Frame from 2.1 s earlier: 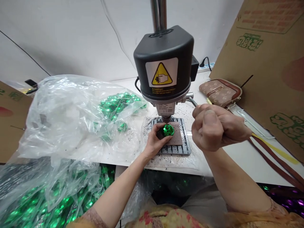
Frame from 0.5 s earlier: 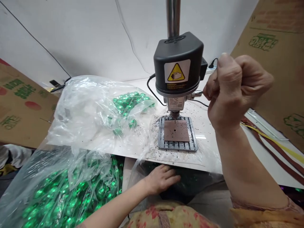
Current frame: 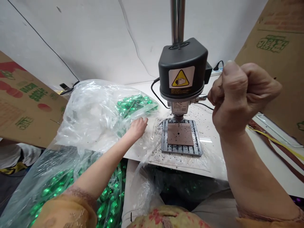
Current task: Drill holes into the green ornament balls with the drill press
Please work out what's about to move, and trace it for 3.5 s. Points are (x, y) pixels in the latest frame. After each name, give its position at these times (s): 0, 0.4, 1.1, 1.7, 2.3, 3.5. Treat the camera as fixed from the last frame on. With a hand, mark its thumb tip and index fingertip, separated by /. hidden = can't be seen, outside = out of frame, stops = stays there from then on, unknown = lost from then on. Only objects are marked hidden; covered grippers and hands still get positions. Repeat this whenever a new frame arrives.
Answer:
green ornament ball: (140, 124) (143, 124) (174, 126) (181, 129) stops
drill press lever with red knob: (208, 97) (208, 97) (215, 95) (214, 94) (210, 98) (209, 102)
left hand: (151, 124)/(147, 124) (148, 126)/(146, 121) (174, 129)/(171, 122) (182, 134)/(178, 123) stops
right hand: (226, 65)/(232, 97) (227, 65)/(232, 99) (225, 66)/(232, 101) (223, 62)/(229, 98) (224, 92)/(225, 119) (216, 98)/(224, 122)

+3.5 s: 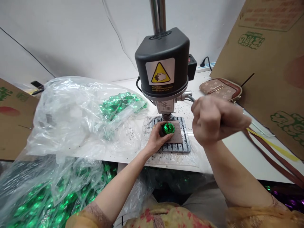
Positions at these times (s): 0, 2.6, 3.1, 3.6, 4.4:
drill press lever with red knob: (194, 101) (195, 90) (195, 90) (198, 87) (197, 90)
left hand: (173, 133)/(168, 122) (133, 123)/(138, 119) unknown
right hand: (200, 97)/(209, 122) (208, 62)/(216, 100) (208, 62)/(211, 100) (207, 62)/(210, 101) (210, 62)/(210, 99)

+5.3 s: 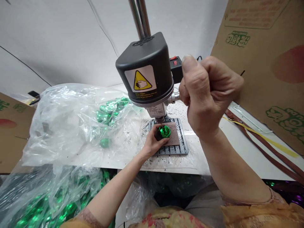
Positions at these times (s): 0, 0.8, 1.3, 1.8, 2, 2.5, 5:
large clear plastic bag of green balls: (81, 124) (81, 124) (81, 124) (81, 124) (81, 124) (81, 124) (69, 114)
drill press lever with red knob: (181, 97) (180, 102) (180, 105) (180, 106) (177, 99) (181, 103) (169, 93)
left hand: (170, 137)/(163, 126) (169, 136)/(163, 126) (169, 136)/(163, 126) (169, 136)/(163, 126) (168, 135)/(161, 127) (166, 184)/(168, 175) (42, 80)/(46, 78)
right hand: (182, 61)/(196, 101) (187, 98)/(196, 122) (187, 112)/(202, 131) (186, 112)/(201, 133) (185, 67)/(198, 103) (187, 53)/(199, 86) (177, 54)/(187, 91)

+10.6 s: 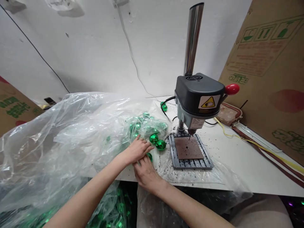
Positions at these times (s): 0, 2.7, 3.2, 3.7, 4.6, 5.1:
crumpled clear plastic collection bag: (176, 204) (176, 204) (194, 210) (215, 224) (215, 209) (215, 209)
left hand: (153, 147)/(152, 147) (187, 144)/(181, 136) (183, 144)/(175, 137) (182, 145)/(178, 138) (186, 142)/(178, 135) (193, 147)/(186, 137)
right hand: (136, 171)/(129, 159) (229, 69)/(219, 77) (198, 215)/(189, 202) outside (271, 89)/(266, 83) unknown

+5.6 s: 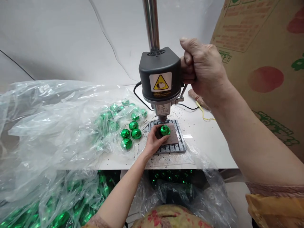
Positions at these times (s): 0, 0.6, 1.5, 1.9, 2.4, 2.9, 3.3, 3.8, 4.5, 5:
green ornament ball: (164, 131) (165, 131) (165, 131) (165, 131) (165, 131) (173, 167) hidden hidden hidden hidden
green ornament ball: (136, 134) (136, 134) (136, 134) (136, 134) (136, 134) (136, 134) (136, 134) (141, 131) (161, 128) (165, 131)
drill press lever with red knob: (184, 87) (185, 98) (185, 103) (185, 104) (186, 107) (183, 99) (183, 100) (183, 99) (185, 98) (186, 97)
left hand: (169, 135)/(163, 126) (169, 135)/(163, 126) (169, 136)/(163, 126) (169, 136)/(163, 126) (170, 135)/(163, 126) (177, 173)/(172, 160) (169, 179)/(175, 174) (145, 134)/(144, 127) (162, 130)/(158, 122) (168, 135)/(162, 126)
right hand: (180, 37)/(188, 60) (191, 75)/(200, 108) unknown

